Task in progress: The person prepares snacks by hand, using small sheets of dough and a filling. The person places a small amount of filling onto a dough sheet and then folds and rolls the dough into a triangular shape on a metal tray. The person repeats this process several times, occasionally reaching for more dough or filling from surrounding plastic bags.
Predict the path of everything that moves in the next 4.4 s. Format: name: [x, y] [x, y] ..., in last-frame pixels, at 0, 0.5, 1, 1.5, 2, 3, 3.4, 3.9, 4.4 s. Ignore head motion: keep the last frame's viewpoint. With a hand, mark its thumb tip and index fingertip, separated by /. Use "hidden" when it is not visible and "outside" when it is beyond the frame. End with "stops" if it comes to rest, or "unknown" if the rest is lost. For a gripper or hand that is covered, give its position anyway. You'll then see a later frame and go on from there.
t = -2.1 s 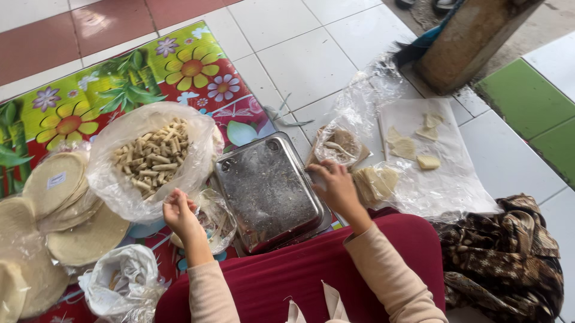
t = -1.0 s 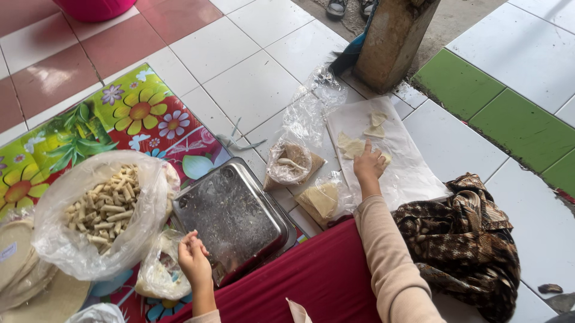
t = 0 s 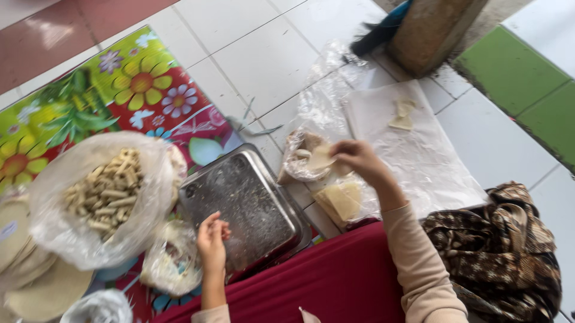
triangular dough sheet: [321, 158] [220, 268] stops
triangular dough sheet: [297, 175] [225, 192] [232, 193] [216, 208] [203, 197] [214, 190] stops
triangular dough sheet: hidden [228, 206] [231, 208] [231, 212] [232, 216] [238, 212] [256, 219] [242, 213] [236, 210]
left hand: [217, 223]/[219, 214] [218, 227]/[209, 219] [218, 230]/[212, 224] [245, 227]/[235, 211] [209, 200]/[205, 190] [224, 204]/[218, 196] [223, 203]/[218, 191] [236, 207]/[237, 203] [227, 207]/[229, 205]
right hand: [339, 160]/[332, 156] [244, 199]/[237, 188] [253, 192]/[251, 186] [232, 215]/[224, 204] [234, 211]/[237, 205] [237, 208]/[232, 194] [248, 210]/[247, 201] [242, 212]/[246, 206] [241, 214]/[243, 209]

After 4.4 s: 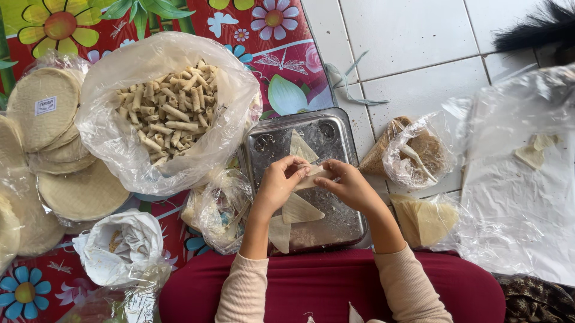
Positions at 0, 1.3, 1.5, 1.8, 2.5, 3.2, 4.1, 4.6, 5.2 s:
triangular dough sheet: [301, 211] [301, 211] [301, 211] [301, 211] [301, 211] [273, 198] [310, 202] [315, 193] [312, 184]
triangular dough sheet: [313, 174] [306, 197] [316, 191] [319, 181] [309, 188] [307, 184] [309, 173] stops
left hand: [308, 169]/[309, 166] [302, 186]/[297, 174] [294, 167]/[278, 156] [289, 166]/[283, 150] [295, 168]/[294, 153] [263, 193]/[263, 193] [316, 192]/[317, 183] [313, 193]/[305, 184] [322, 191]/[309, 171]
right hand: [318, 181]/[319, 174] [312, 199]/[313, 193] [322, 190]/[321, 186] [326, 184]/[326, 178] [314, 185]/[315, 177] [318, 189]/[322, 181] [317, 188]/[313, 164] [332, 174]/[329, 160] [319, 176]/[314, 176]

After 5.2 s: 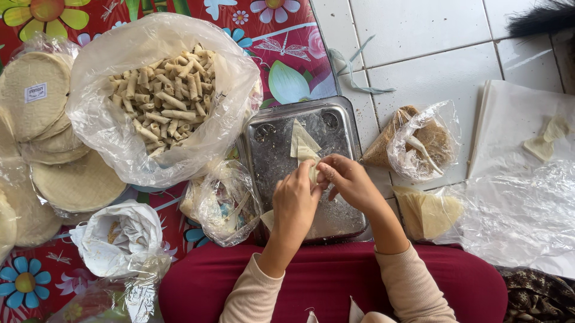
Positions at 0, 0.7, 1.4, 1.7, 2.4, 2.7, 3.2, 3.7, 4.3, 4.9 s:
triangular dough sheet: [268, 219] [268, 219] [268, 219] [268, 219] [268, 219] [296, 263] [372, 280] [369, 258] [345, 224] [350, 221]
triangular dough sheet: [314, 178] [313, 191] [312, 191] [312, 190] [314, 187] [329, 182] stops
left hand: [324, 183]/[311, 162] [303, 187]/[293, 182] [301, 166]/[293, 162] [300, 162]/[296, 161] [295, 155]/[289, 153] [286, 210]/[279, 201] [323, 191]/[321, 187] [333, 200]/[331, 194] [318, 192]/[306, 181] [314, 181]/[298, 167]
right hand: [321, 168]/[316, 167] [322, 185]/[327, 178] [318, 171]/[324, 156] [321, 171]/[325, 158] [324, 178]/[328, 174] [329, 182]/[336, 180] [385, 201]/[389, 197] [400, 204]/[401, 199] [351, 200]/[357, 188] [352, 197]/[354, 189]

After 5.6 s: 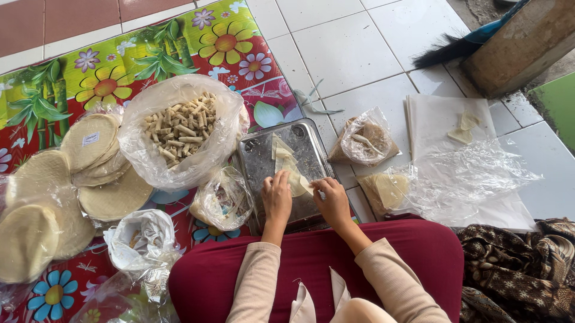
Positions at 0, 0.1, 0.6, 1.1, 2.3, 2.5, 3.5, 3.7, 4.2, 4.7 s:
triangular dough sheet: [461, 135] [461, 135] [461, 135] [461, 135] [470, 113] [447, 120] [299, 192] [300, 189] [302, 193] [296, 193]
triangular dough sheet: [468, 121] [468, 121] [468, 121] [468, 121] hidden hidden [286, 191] [250, 184] [262, 203] [254, 209]
left hand: [289, 186]/[287, 172] [288, 185]/[288, 171] [290, 185]/[287, 176] [291, 188]/[288, 174] [284, 170]/[283, 161] [284, 170]/[283, 163] [277, 185]/[278, 183] [253, 182]/[252, 181] [256, 195]/[252, 193] [292, 202]/[291, 191]
right hand: [315, 191]/[312, 183] [314, 188]/[312, 183] [302, 205]/[299, 200] [341, 165]/[341, 160] [476, 116]/[475, 115] [451, 120]/[453, 119] [309, 190]/[311, 187] [311, 192]/[312, 188] [312, 185]/[312, 184] [301, 200]/[299, 193]

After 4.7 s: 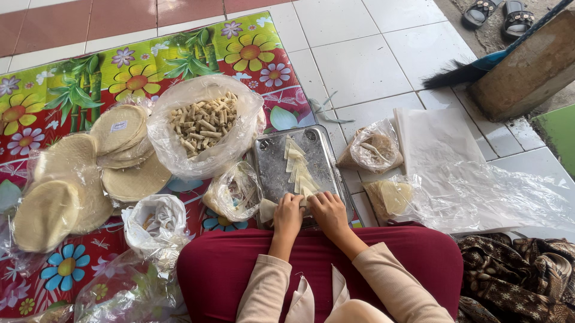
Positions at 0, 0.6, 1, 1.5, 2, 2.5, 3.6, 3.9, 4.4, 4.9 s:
left hand: [302, 208]/[302, 197] [301, 204]/[301, 189] [299, 202]/[302, 195] [299, 200]/[292, 190] [226, 190]/[213, 184] [210, 182]/[210, 181] [217, 185]/[206, 174] [256, 191]/[253, 185] [307, 212]/[308, 201] [305, 211]/[310, 201]
right hand: [311, 206]/[311, 198] [312, 210]/[307, 203] [314, 206]/[312, 199] [270, 189]/[257, 185] [237, 197]/[236, 189] [231, 191]/[230, 183] [248, 189]/[239, 188] [326, 197]/[308, 188] [328, 201]/[310, 183] [328, 203]/[313, 186]

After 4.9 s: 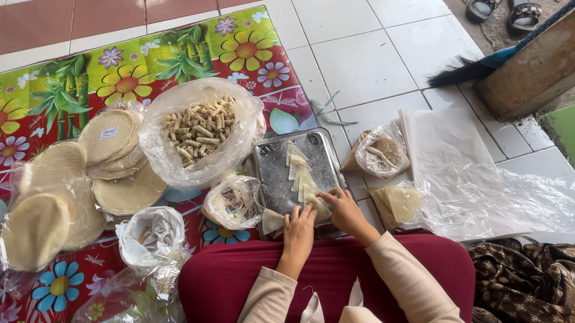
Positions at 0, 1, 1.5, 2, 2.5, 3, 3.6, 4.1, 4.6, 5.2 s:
left hand: [310, 221]/[315, 210] [311, 226]/[314, 216] [312, 227]/[314, 217] [314, 224]/[313, 217] [313, 226]/[310, 217] [310, 219]/[304, 206] [305, 208]/[297, 191] [301, 205]/[297, 186] [304, 205]/[298, 190] [310, 202]/[302, 185]
right hand: [334, 211]/[318, 194] [332, 196]/[307, 184] [325, 207]/[308, 193] [271, 200]/[249, 196] [235, 203]/[234, 199] [331, 182]/[308, 174] [329, 182]/[304, 168] [324, 174]/[299, 165] [290, 171]/[273, 168] [243, 196]/[243, 185]

